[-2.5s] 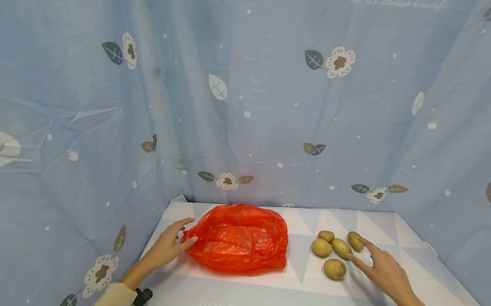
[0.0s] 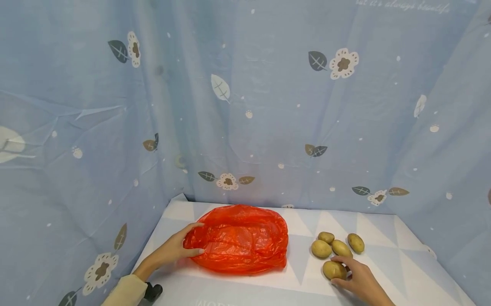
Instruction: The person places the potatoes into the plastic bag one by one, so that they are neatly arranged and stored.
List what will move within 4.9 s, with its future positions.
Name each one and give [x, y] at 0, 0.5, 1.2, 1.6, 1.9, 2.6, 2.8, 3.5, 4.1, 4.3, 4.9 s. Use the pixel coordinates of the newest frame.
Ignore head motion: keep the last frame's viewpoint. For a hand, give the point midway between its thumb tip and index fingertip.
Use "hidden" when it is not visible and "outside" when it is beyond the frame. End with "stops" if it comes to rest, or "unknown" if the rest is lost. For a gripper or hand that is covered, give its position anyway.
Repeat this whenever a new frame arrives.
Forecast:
yellow potato: [335, 270] [335, 270] [333, 261] [329, 256] [323, 250] [308, 242] [303, 239] [288, 233] [273, 227] [268, 226] [250, 221]
right hand: [329, 273] [329, 274] [328, 262] [324, 257] [318, 252] [302, 243] [297, 240] [283, 234] [267, 229] [261, 228] [244, 223]

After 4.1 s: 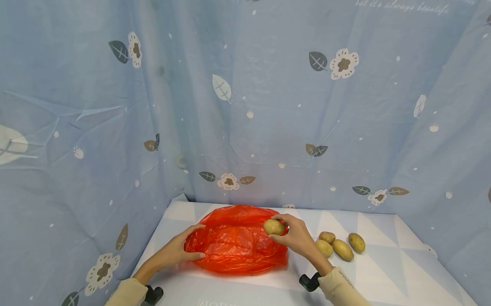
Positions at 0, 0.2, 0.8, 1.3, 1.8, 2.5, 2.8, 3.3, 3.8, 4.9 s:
yellow potato: [274, 227] [269, 225] [251, 221] [241, 220] [231, 222] [221, 227] [218, 228] [217, 231] stops
right hand: [268, 229] [262, 227] [245, 223] [234, 222] [224, 224] [216, 229] [212, 230] [211, 233] [212, 234] [245, 218]

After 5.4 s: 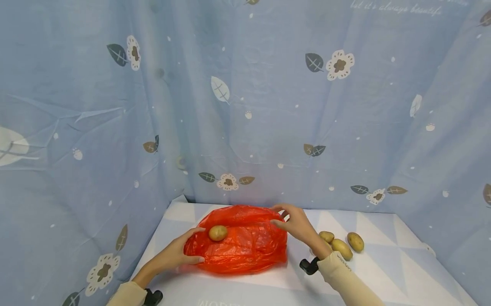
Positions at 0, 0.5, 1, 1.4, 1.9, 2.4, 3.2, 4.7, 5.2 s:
oblong yellow potato: [342, 250] [342, 250] [342, 250] [342, 250] [342, 250] [342, 248] [340, 248] [343, 243] [341, 239]
right hand: [269, 217] [292, 223] [315, 231] [331, 240] [342, 247] [343, 252] [340, 249] [340, 244] [338, 240]

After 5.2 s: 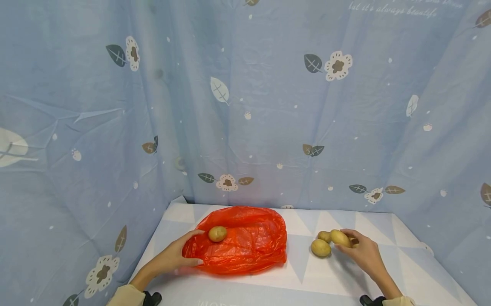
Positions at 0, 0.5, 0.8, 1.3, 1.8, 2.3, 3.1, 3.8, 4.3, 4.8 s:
oblong yellow potato: [341, 239] [335, 236] [330, 235] [323, 233] [316, 232] [307, 233] [293, 233] [278, 234] [265, 236] [252, 237]
right hand: [337, 239] [331, 237] [326, 236] [319, 234] [311, 232] [302, 233] [288, 234] [272, 235] [260, 239] [246, 239]

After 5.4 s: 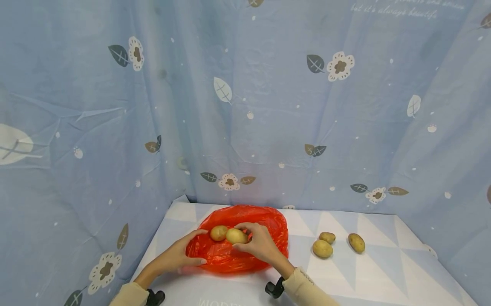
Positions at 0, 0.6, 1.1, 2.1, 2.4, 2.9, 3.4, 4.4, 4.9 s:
oblong yellow potato: [236, 237] [225, 241] [222, 245] stops
right hand: [231, 238] [220, 242] [215, 246] [213, 248] [217, 243] [236, 232] [257, 229] [287, 230] [300, 237]

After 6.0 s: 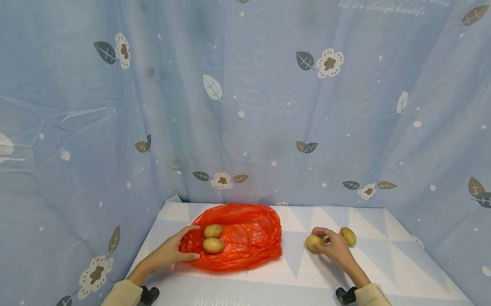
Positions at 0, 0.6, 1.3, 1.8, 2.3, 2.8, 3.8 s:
yellow potato: [315, 243] [316, 244] [316, 245] [314, 244] [314, 237] [310, 231] [295, 221]
right hand: [311, 238] [311, 244] [312, 246] [311, 245] [310, 237] [306, 232] [291, 221]

